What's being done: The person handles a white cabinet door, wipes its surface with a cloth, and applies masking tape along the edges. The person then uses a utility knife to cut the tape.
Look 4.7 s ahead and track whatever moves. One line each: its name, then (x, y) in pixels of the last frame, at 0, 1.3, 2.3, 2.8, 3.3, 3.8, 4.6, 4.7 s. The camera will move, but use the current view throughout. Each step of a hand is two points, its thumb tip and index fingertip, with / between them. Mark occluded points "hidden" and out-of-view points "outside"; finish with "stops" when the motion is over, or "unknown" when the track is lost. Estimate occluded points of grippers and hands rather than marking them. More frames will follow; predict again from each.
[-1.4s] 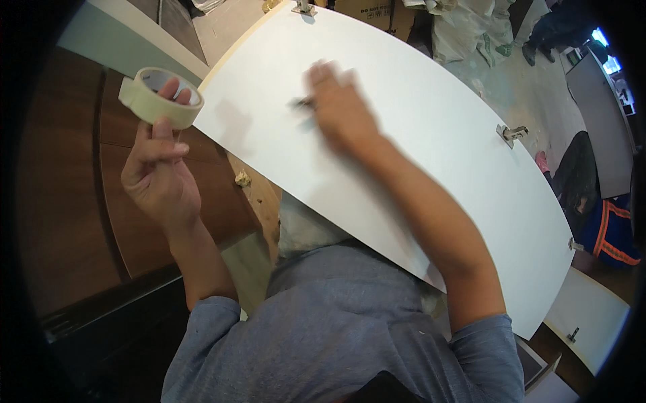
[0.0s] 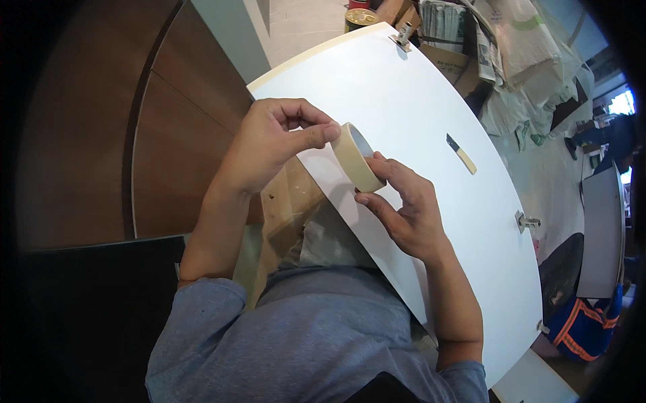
roll of masking tape: (357, 157) (304, 132) (304, 133) (301, 138) (302, 138) (304, 137) hidden hidden
left hand: (333, 131)/(334, 125) (262, 80)/(259, 80) (254, 81)/(252, 84) (255, 83)/(251, 85) (257, 84)/(252, 86) (258, 84)/(257, 82) (264, 85)/(265, 85) (264, 84)/(265, 84)
right hand: (360, 196)/(358, 161) (298, 135)/(307, 138) (303, 135)/(311, 143) (305, 143)/(311, 146) stops

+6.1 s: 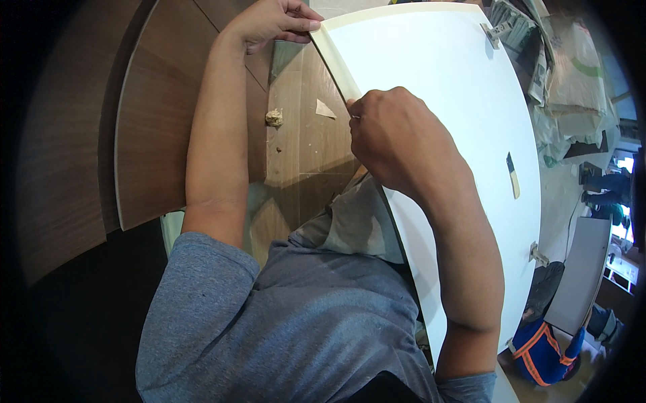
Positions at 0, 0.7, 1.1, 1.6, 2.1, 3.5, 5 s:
left hand: (316, 23)/(315, 24) (318, 24)/(317, 24) (318, 24)/(318, 23) (328, 31)/(325, 30) (329, 28)/(326, 27) (359, 85)/(356, 82) (357, 84)/(353, 84)
right hand: (368, 117)/(367, 123) (367, 128)/(377, 132) (370, 115)/(368, 122) (367, 118)/(367, 126) (366, 120)/(365, 125) (379, 161)/(381, 123) (392, 221)/(398, 193)

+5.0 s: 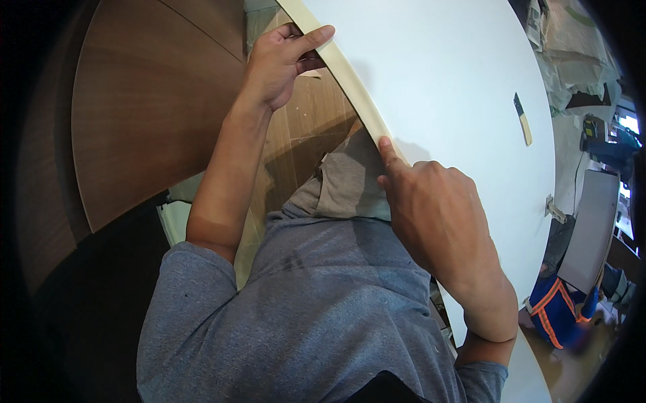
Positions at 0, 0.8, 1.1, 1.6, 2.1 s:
right hand: (390, 179)/(394, 146) (395, 181)/(394, 148) (400, 184)/(400, 151) stops

